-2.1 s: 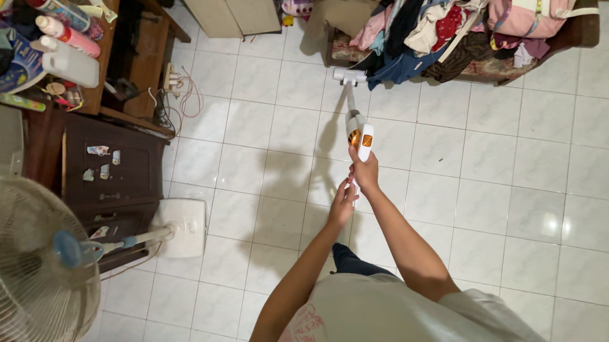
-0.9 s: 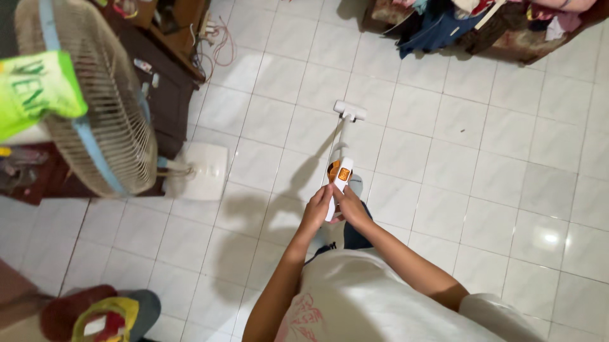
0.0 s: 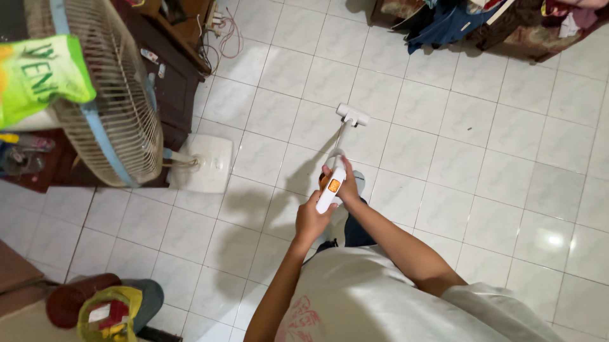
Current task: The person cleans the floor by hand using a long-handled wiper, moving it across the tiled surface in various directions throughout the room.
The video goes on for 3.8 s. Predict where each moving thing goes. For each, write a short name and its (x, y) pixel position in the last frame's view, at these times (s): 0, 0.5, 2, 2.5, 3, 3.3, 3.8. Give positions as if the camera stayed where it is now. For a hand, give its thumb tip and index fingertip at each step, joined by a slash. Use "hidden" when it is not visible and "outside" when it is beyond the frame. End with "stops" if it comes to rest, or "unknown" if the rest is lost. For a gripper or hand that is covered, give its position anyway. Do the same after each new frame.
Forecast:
white and orange stick vacuum cleaner: (337, 158) (364, 108) (376, 134) (371, 178) (394, 161) (423, 132) (466, 96)
left hand: (337, 205)/(326, 197) (363, 153)/(352, 146) (374, 184)/(366, 177) (365, 235)/(358, 224) (386, 215)/(379, 205) (417, 185)/(407, 173) (468, 143)/(453, 134)
right hand: (324, 171)/(339, 158) (352, 119)/(358, 119) (366, 141)/(370, 141) (360, 188)/(364, 187) (384, 170)/(386, 169) (413, 142)/(415, 141) (454, 106)/(455, 106)

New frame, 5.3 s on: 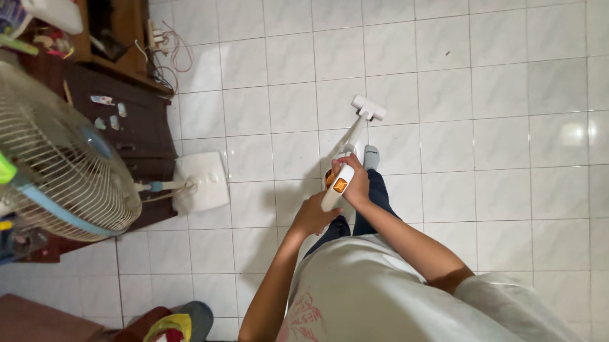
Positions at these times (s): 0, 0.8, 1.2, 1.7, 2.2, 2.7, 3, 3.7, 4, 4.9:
white and orange stick vacuum cleaner: (346, 152) (375, 144) (409, 100) (427, 63) (427, 56) (380, 95) (352, 129) (337, 155) (343, 147) (403, 48)
left hand: (341, 211)/(337, 200) (367, 201)/(364, 183) (399, 154)/(393, 134) (423, 116)/(420, 97) (424, 108)/(415, 104) (384, 147)/(376, 140) (359, 180)/(351, 170) (339, 208)/(331, 200) (346, 202)/(339, 193) (410, 103)/(399, 95)
right hand: (333, 161)/(338, 161) (365, 152)/(368, 152) (395, 111)/(398, 113) (415, 73)/(417, 74) (414, 68)/(415, 71) (370, 109)/(372, 108) (342, 140)/(345, 139) (325, 168)/(332, 162) (333, 162)/(339, 157) (392, 65)/(396, 62)

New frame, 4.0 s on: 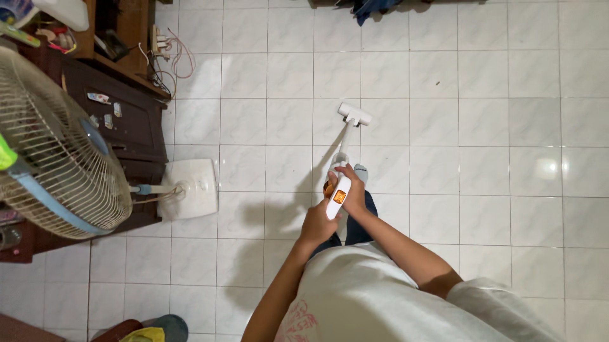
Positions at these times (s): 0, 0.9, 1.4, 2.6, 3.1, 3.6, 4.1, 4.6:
white and orange stick vacuum cleaner: (341, 161) (401, 73) (405, 65) (357, 95) (380, 37) outside outside (395, 13)
left hand: (341, 214)/(334, 205) (406, 124)/(395, 116) (410, 113)/(398, 101) (362, 144)/(353, 136) (387, 83)/(378, 75) (416, 19)/(405, 13) (417, 13)/(406, 8) (394, 58)/(385, 50)
right hand: (330, 175)/(336, 170) (390, 88)/(394, 85) (392, 87)/(397, 78) (349, 107)/(353, 105) (373, 49)/(376, 52) outside outside (385, 26)/(387, 30)

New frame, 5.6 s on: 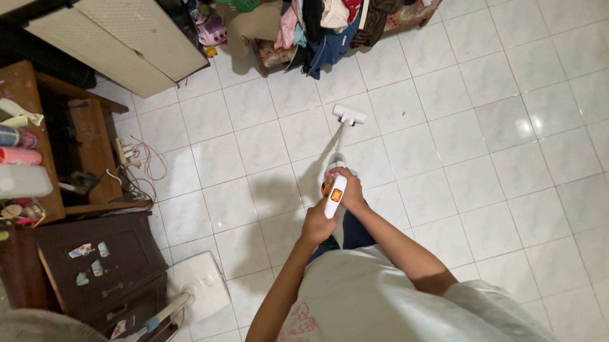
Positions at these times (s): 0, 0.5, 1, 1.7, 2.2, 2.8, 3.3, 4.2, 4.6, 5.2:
white and orange stick vacuum cleaner: (337, 162) (360, 103) (383, 50) (385, 62) (358, 113) (326, 157) (326, 157) (394, 78) (418, 64) (383, 103)
left hand: (338, 213)/(333, 197) (360, 150)/(353, 139) (387, 95)/(376, 82) (384, 110)/(375, 98) (351, 158)/(346, 146) (316, 207)/(312, 192) (309, 205)/(311, 192) (381, 122)/(379, 116) (402, 108)/(399, 100) (358, 141)/(360, 134)
right hand: (326, 175)/(330, 174) (351, 119)/(353, 116) (373, 64)/(376, 63) (375, 74)/(379, 74) (346, 124)/(350, 124) (313, 169)/(318, 168) (311, 167)/(315, 168) (384, 85)/(387, 89) (407, 71)/(409, 76) (372, 107)/(375, 112)

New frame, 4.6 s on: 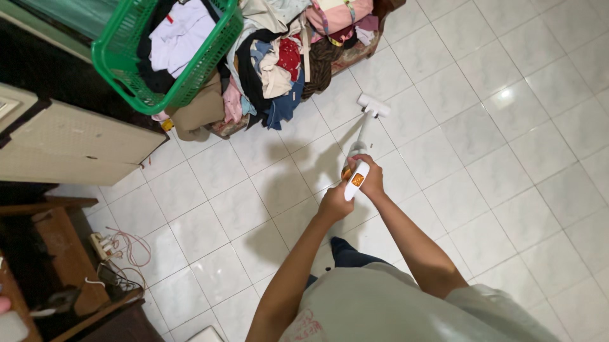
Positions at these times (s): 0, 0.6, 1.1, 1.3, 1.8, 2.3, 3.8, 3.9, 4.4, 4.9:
white and orange stick vacuum cleaner: (359, 150) (332, 200) (282, 244) (268, 250) (287, 231) (327, 182) (271, 206) (263, 210) (267, 199) (306, 138)
left hand: (352, 197)/(349, 187) (315, 246)/(316, 235) (260, 294)/(262, 283) (251, 302)/(253, 288) (274, 283)/(277, 268) (320, 229)/(318, 216) (261, 254)/(258, 241) (253, 260)/(250, 246) (251, 250)/(253, 234) (295, 187)/(293, 174)
right hand: (349, 160)/(353, 160) (321, 208)/(326, 207) (268, 254)/(274, 252) (257, 260)/(262, 258) (279, 241)/(283, 238) (317, 192)/(320, 191) (259, 214)/(265, 212) (252, 219)/(258, 216) (256, 209)/(262, 206) (293, 150)/(299, 150)

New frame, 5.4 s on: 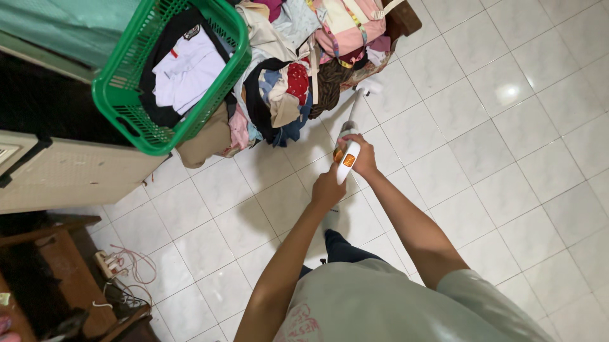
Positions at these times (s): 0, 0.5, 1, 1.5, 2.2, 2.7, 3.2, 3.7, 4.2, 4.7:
white and orange stick vacuum cleaner: (348, 130) (348, 132) (309, 180) (275, 237) (330, 251) (394, 210) (427, 185) (404, 190) (340, 210) (313, 218)
left hand: (345, 180)/(336, 164) (343, 184)/(333, 166) (302, 231)/(294, 215) (261, 290)/(261, 270) (305, 297)/(308, 281) (367, 255)/(372, 234) (399, 226)/(401, 206) (375, 232)/(376, 212) (312, 256)/(316, 232) (287, 268)/(290, 249)
right hand: (339, 141)/(343, 141) (336, 144)/(340, 143) (293, 194)/(299, 192) (263, 244)/(270, 240) (319, 255)/(324, 251) (383, 215)/(385, 213) (417, 190)/(417, 189) (393, 195)/(394, 194) (327, 216)/(331, 213) (301, 225)/(306, 222)

